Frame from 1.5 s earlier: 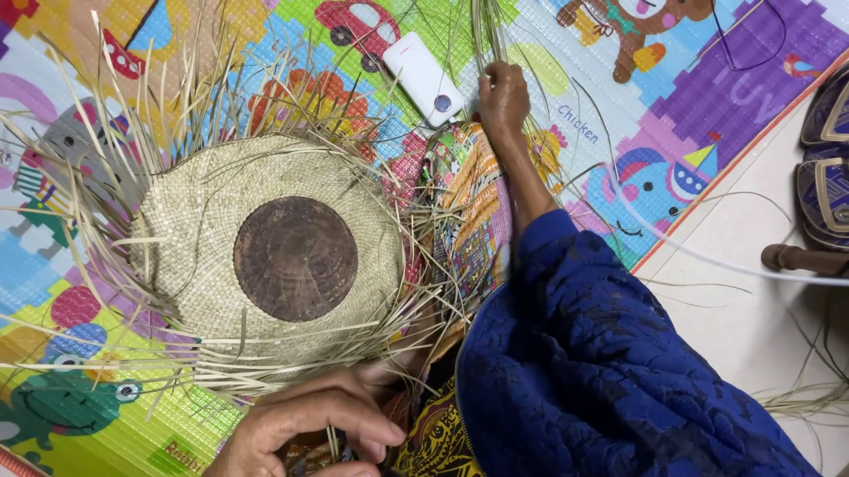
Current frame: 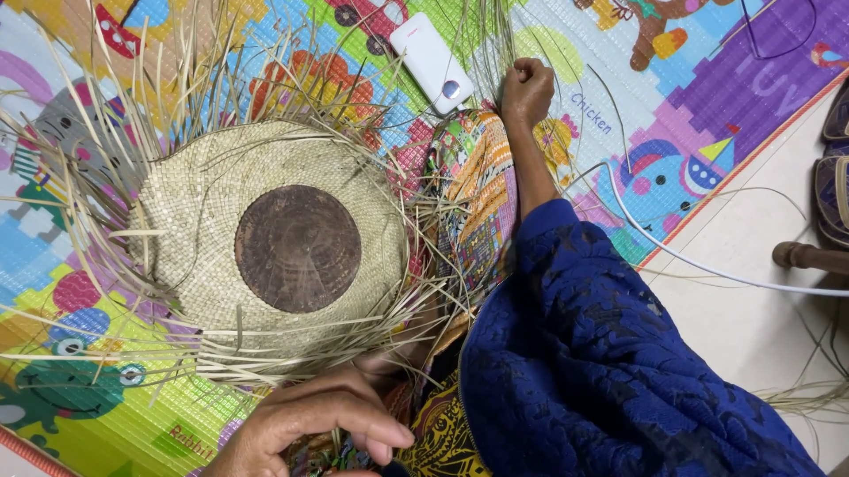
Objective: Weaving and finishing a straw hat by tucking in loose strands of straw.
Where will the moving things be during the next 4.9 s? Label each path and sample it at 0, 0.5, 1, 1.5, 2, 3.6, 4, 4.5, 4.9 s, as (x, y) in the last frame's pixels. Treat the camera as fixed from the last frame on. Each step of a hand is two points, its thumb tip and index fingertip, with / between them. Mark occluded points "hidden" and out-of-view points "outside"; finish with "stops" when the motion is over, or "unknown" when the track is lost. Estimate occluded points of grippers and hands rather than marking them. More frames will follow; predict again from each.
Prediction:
single long straw strand: hidden hidden hidden (481, 70) (234, 268) hidden (82, 256) (85, 254) (83, 270)
left hand: outside/(398, 444) outside/(399, 446) outside/(401, 444) (365, 405)/(380, 387) (217, 276)/(213, 256) outside (138, 274)/(118, 257) unknown
right hand: (517, 74)/(517, 67) (514, 76)/(510, 72) (510, 67)/(509, 62) (469, 65)/(471, 56) (256, 259)/(253, 252) outside (137, 260)/(41, 258) (148, 245)/(141, 250) outside

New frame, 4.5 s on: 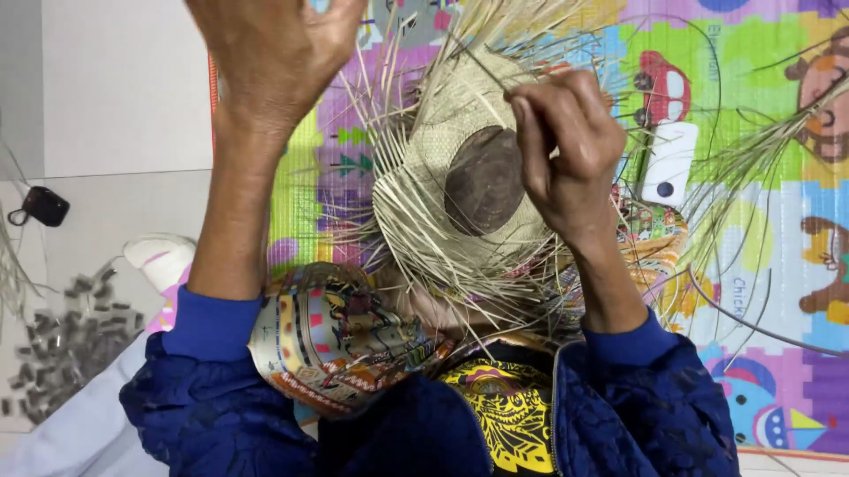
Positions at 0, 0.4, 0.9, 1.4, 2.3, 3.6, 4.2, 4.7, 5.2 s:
partly woven straw hat with brown center disc: (471, 166) (471, 166) (471, 166) (471, 166) (484, 170) (488, 161) (498, 154) (490, 156) (484, 159)
single long straw strand: (483, 66) (462, 72) (437, 79) (452, 152) (396, 189) (395, 184) (399, 179) (402, 170) (404, 169)
right hand: (516, 97)/(512, 95) (814, 61)/(801, 56) (436, 98)/(429, 75) (446, 128)/(438, 131) (408, 193)/(408, 188) (410, 183)/(417, 179) (401, 179)/(406, 175) (551, 107)/(554, 107) (460, 160)/(456, 155)

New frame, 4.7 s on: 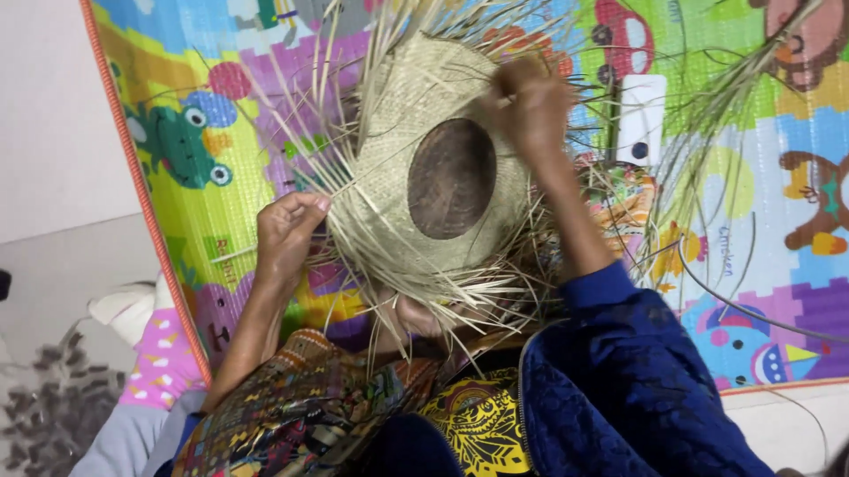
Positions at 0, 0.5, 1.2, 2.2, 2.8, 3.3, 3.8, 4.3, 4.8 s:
single long straw strand: (342, 189) (344, 190) (339, 197) (348, 194) (342, 206) (332, 206) stops
right hand: (495, 89)/(498, 89) (402, 174)/(396, 170) (369, 203)/(352, 187) (382, 237)/(376, 226) (357, 206)/(342, 198) (341, 208)/(336, 200) (342, 214)/(340, 208) (339, 205)/(339, 207) (339, 200)/(341, 206)

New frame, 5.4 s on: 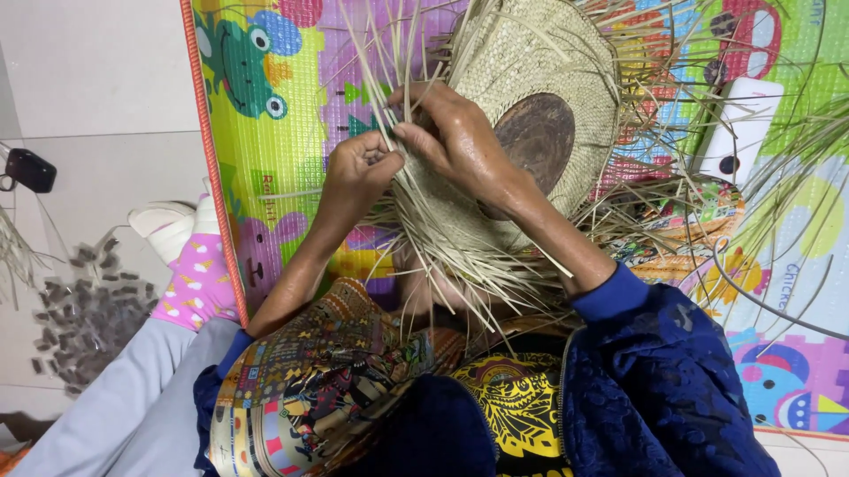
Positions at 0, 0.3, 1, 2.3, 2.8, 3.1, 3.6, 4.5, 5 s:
partly woven straw hat with brown center disc: (517, 130) (520, 128) (523, 125) (527, 126) (523, 125) (520, 126) (529, 147) (514, 148) (490, 151)
left hand: (396, 160)/(386, 170) (394, 153)/(394, 156) (406, 147)/(410, 159) (410, 149)/(411, 149) (421, 138)/(413, 158) (415, 136)/(409, 157) (397, 134)/(393, 129) (419, 144)/(404, 152) (405, 142)/(399, 161)
right hand: (398, 129)/(395, 104) (404, 147)/(407, 126) (422, 161)/(419, 158) (420, 111)/(415, 110) (441, 166)/(456, 162) (457, 204)/(469, 197) (565, 231)/(567, 249) (634, 233)/(618, 238) (522, 270)/(514, 212)

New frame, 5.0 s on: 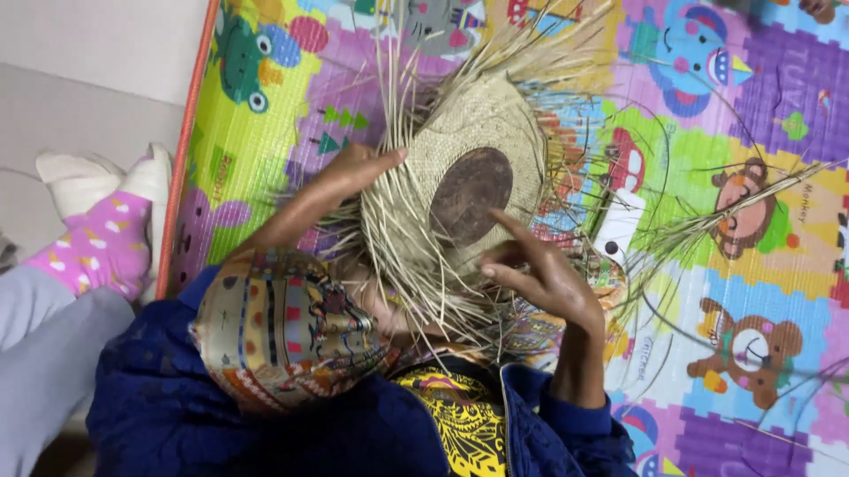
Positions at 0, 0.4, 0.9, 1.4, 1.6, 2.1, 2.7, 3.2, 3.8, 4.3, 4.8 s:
partly woven straw hat with brown center disc: (462, 183) (453, 179) (464, 184) (461, 179) (457, 174) (468, 183) (474, 180) stops
left hand: (400, 155)/(381, 176) (400, 165)/(387, 162) (412, 176)/(400, 154) (405, 176)/(392, 179) (412, 169)/(388, 184) (404, 169)/(392, 174) (388, 177)/(386, 182) (384, 181)/(386, 176) (381, 173)/(390, 170) (399, 176)/(403, 163) (391, 172)/(396, 154)
right hand: (495, 254)/(492, 211) (405, 186)/(406, 173) (413, 176)/(412, 164) (396, 163)/(406, 166) (433, 139)/(444, 121) (412, 185)/(413, 175) (323, 220)/(311, 191) (411, 170)/(408, 163) (411, 177)/(414, 169) (408, 178)/(411, 171) (410, 207)/(405, 172)

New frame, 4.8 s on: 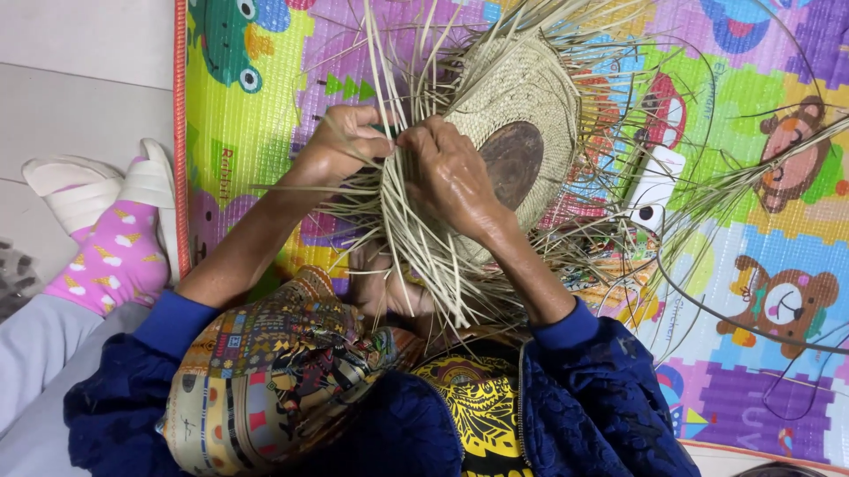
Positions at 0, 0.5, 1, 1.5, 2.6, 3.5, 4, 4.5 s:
right hand: (415, 182)/(407, 144) (392, 148)/(393, 132) (403, 169)/(402, 163) (404, 166)/(404, 167) (401, 139)/(396, 134) (416, 177)/(411, 166) (408, 170)/(410, 165) (413, 163)/(411, 152)

